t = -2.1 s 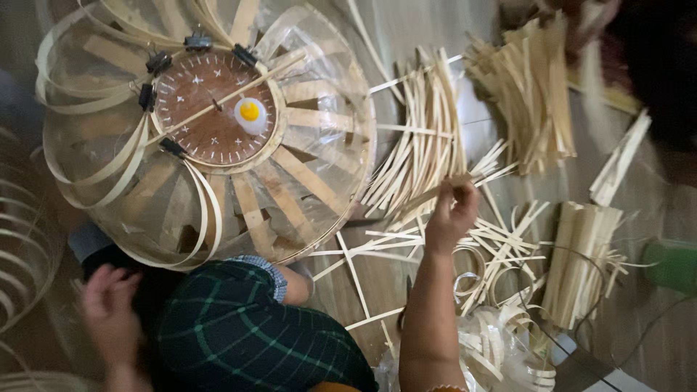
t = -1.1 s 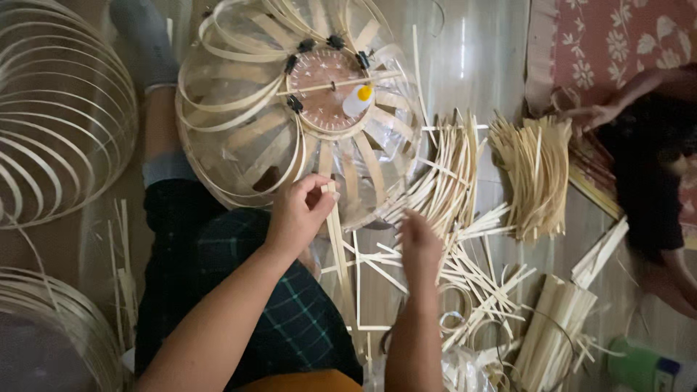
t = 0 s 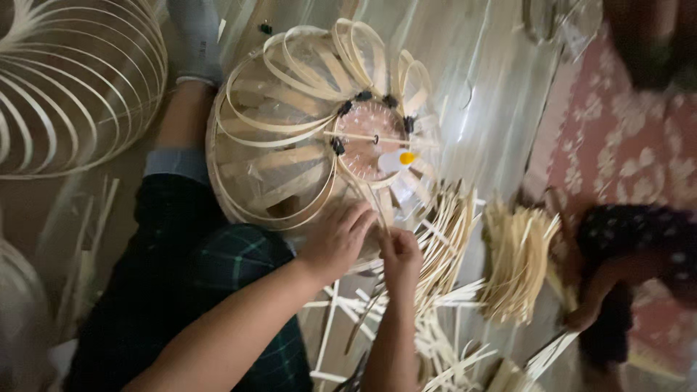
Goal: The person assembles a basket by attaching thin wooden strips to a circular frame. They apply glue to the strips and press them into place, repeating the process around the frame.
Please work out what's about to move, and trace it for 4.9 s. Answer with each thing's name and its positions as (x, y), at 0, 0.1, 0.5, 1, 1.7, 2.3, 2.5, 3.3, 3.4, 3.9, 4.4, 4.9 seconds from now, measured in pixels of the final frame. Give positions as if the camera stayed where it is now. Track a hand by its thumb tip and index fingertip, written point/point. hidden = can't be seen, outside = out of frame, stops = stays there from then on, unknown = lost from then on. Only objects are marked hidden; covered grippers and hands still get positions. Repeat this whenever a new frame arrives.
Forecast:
small bunch of thin wooden strips: (383, 231) (383, 226) (381, 223) (381, 222) (387, 212) (383, 216) stops
right hand: (381, 236)/(382, 233) (381, 235)/(383, 233) (379, 232)/(382, 228) (375, 232)/(377, 230) (396, 225)/(397, 213) (387, 237)/(390, 226) (387, 239)/(388, 228) (384, 246)/(386, 234) (394, 242)/(394, 232) (399, 219)/(398, 206) (389, 225)/(398, 201) (348, 280)/(342, 261)

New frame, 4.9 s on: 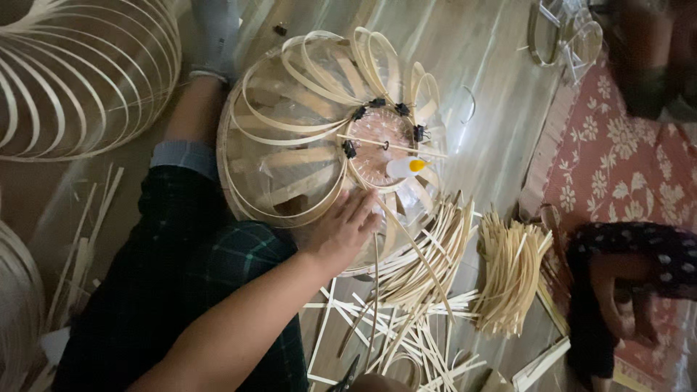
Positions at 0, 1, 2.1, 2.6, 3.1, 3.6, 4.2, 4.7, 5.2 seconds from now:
white glue bottle with yellow cap: (404, 168) (406, 224) (387, 214) (386, 215) (394, 219) (396, 219) (410, 139) (389, 127) (389, 127)
black binder clip: (418, 133) (418, 133) (418, 133) (418, 133) (418, 133) (418, 133) hidden hidden (445, 139)
small bunch of thin wooden strips: (382, 226) (380, 238) (380, 234) (380, 236) (382, 239) (382, 242) (376, 225) (376, 234) (387, 235)
right hand: (346, 282)/(340, 262) (397, 230)/(407, 212) (380, 219)/(399, 207) (379, 217)/(398, 208) (387, 220)/(403, 211) (391, 219)/(404, 213) (398, 150)/(410, 145) (395, 147)/(420, 134) (461, 141)/(459, 137)

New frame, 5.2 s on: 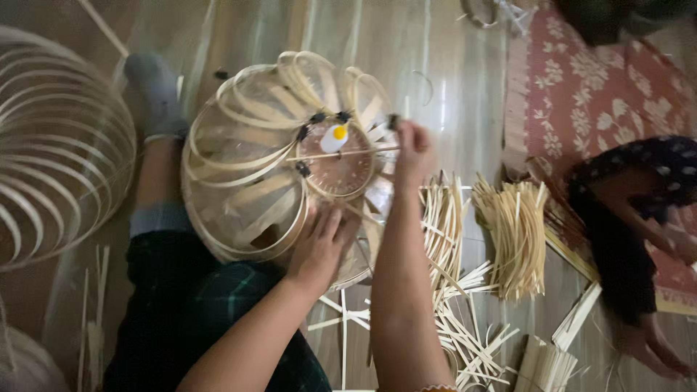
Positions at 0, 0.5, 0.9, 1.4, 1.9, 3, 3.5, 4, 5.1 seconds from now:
black binder clip: (393, 122) (328, 185) (322, 183) (321, 183) (334, 164) stops
small bunch of thin wooden strips: (365, 231) (361, 236) (363, 236) (361, 235) (365, 225) (361, 205) (361, 210) stops
left hand: (342, 242)/(354, 215) (344, 236)/(353, 213) (344, 233)/(352, 211) (342, 233)/(351, 205) (346, 232)/(352, 217) (249, 247)/(251, 243) (264, 255)/(254, 246) (276, 258)/(267, 253) (271, 257)/(266, 251)
right hand: (407, 119)/(404, 116) (333, 188)/(336, 177) (325, 188)/(329, 176) (322, 187)/(325, 173) (355, 272)/(371, 241) (293, 259)/(296, 256) (295, 258)/(299, 254) (296, 256)/(300, 255) (299, 264)/(302, 262)

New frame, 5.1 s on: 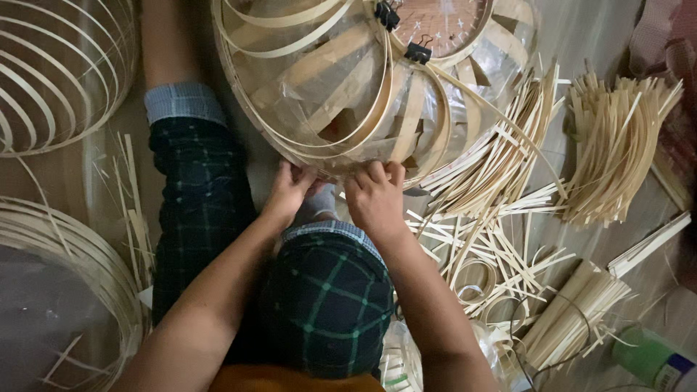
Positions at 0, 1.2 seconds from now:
left hand: (313, 169)/(306, 160) (317, 218)/(321, 190)
right hand: (349, 190)/(352, 187) (357, 219)/(360, 201)

